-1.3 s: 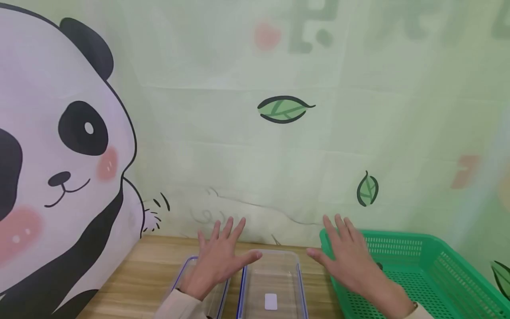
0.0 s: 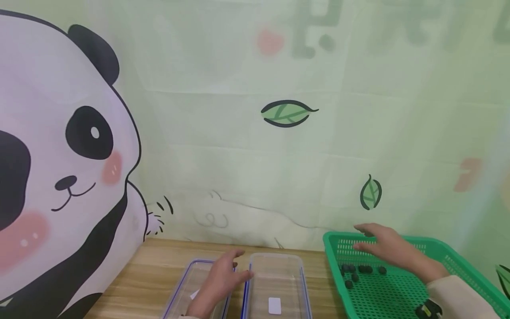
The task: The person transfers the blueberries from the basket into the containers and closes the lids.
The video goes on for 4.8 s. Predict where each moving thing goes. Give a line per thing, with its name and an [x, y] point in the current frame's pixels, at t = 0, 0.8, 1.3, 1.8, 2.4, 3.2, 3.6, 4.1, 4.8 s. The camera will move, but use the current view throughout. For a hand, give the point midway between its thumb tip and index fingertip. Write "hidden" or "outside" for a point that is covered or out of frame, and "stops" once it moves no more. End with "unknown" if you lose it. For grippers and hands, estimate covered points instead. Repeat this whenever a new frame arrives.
blueberry: [382, 270] [382, 270] [382, 270] [382, 268] [383, 270] [365, 246] [347, 235] [327, 237] [291, 263]
left hand: [247, 253] [249, 263] stops
right hand: [342, 230] [356, 241] [365, 250] [367, 257] [367, 262] [352, 240] [336, 231] [318, 232] [285, 255]

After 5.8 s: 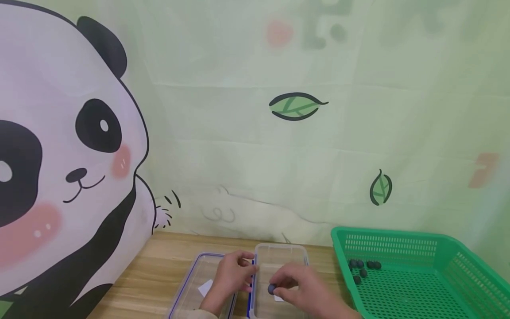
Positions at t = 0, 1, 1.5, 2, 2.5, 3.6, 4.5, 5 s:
blueberry: [272, 289] [265, 316] hidden hidden hidden hidden hidden hidden
right hand: [267, 280] [262, 301] [267, 290] [293, 259] [325, 226] [352, 229] [359, 245] [364, 256]

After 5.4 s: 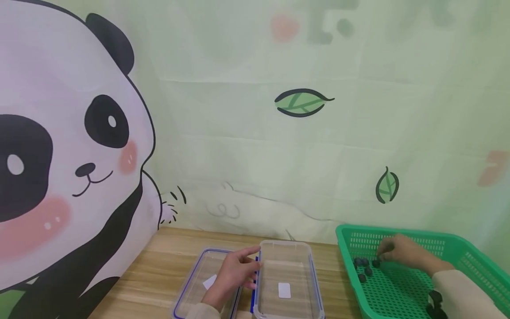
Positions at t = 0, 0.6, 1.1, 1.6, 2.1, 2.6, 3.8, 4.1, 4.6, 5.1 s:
blueberry: [380, 258] [338, 226] [300, 260] [291, 291] [285, 314] stops
right hand: [365, 245] [328, 222] [293, 254] [284, 283] [282, 290] [296, 256] [357, 234] [361, 238] [363, 252] [365, 259]

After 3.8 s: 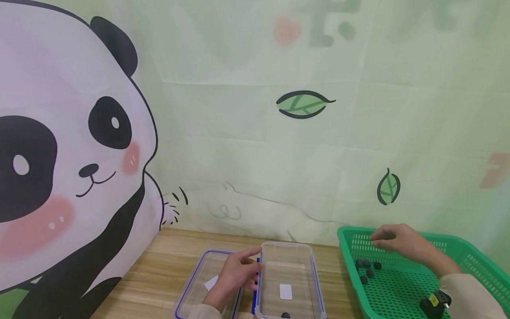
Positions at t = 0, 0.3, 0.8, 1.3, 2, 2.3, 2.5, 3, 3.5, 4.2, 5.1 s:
blueberry: [378, 265] [378, 265] [377, 264] [381, 270] [363, 231] [351, 222] [338, 225] [297, 263] [285, 306] hidden hidden
right hand: [359, 235] [363, 240] [365, 253] [366, 260] [351, 225] [341, 217] [329, 219] [290, 255] [278, 294] [285, 290] [336, 232]

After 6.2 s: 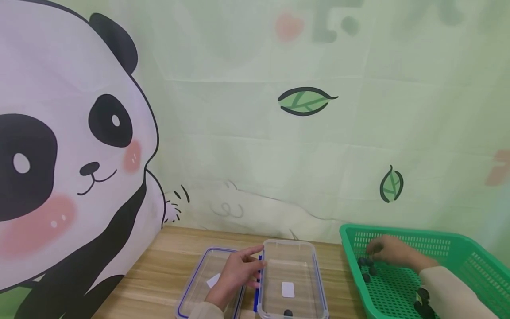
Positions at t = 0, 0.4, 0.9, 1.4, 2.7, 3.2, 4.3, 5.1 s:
blueberry: [369, 261] [372, 265] [368, 253] [355, 230] [295, 303] [296, 312] hidden hidden
right hand: [357, 248] [358, 256] [355, 244] [342, 223] [288, 291] [288, 299] [328, 244] [354, 236]

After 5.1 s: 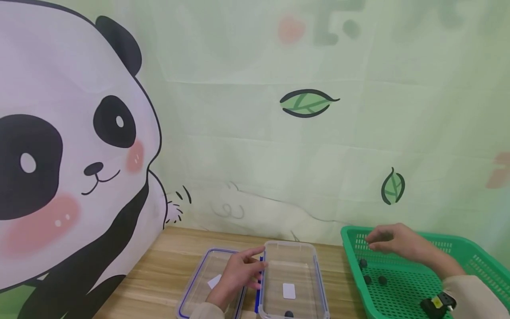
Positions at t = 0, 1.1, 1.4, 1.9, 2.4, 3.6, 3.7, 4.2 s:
blueberry: [382, 280] [383, 280] [383, 280] [373, 256] [358, 236] [285, 303] [283, 305] hidden
right hand: [356, 238] [368, 265] [369, 268] [361, 247] [345, 231] [279, 291] [277, 294] [274, 298]

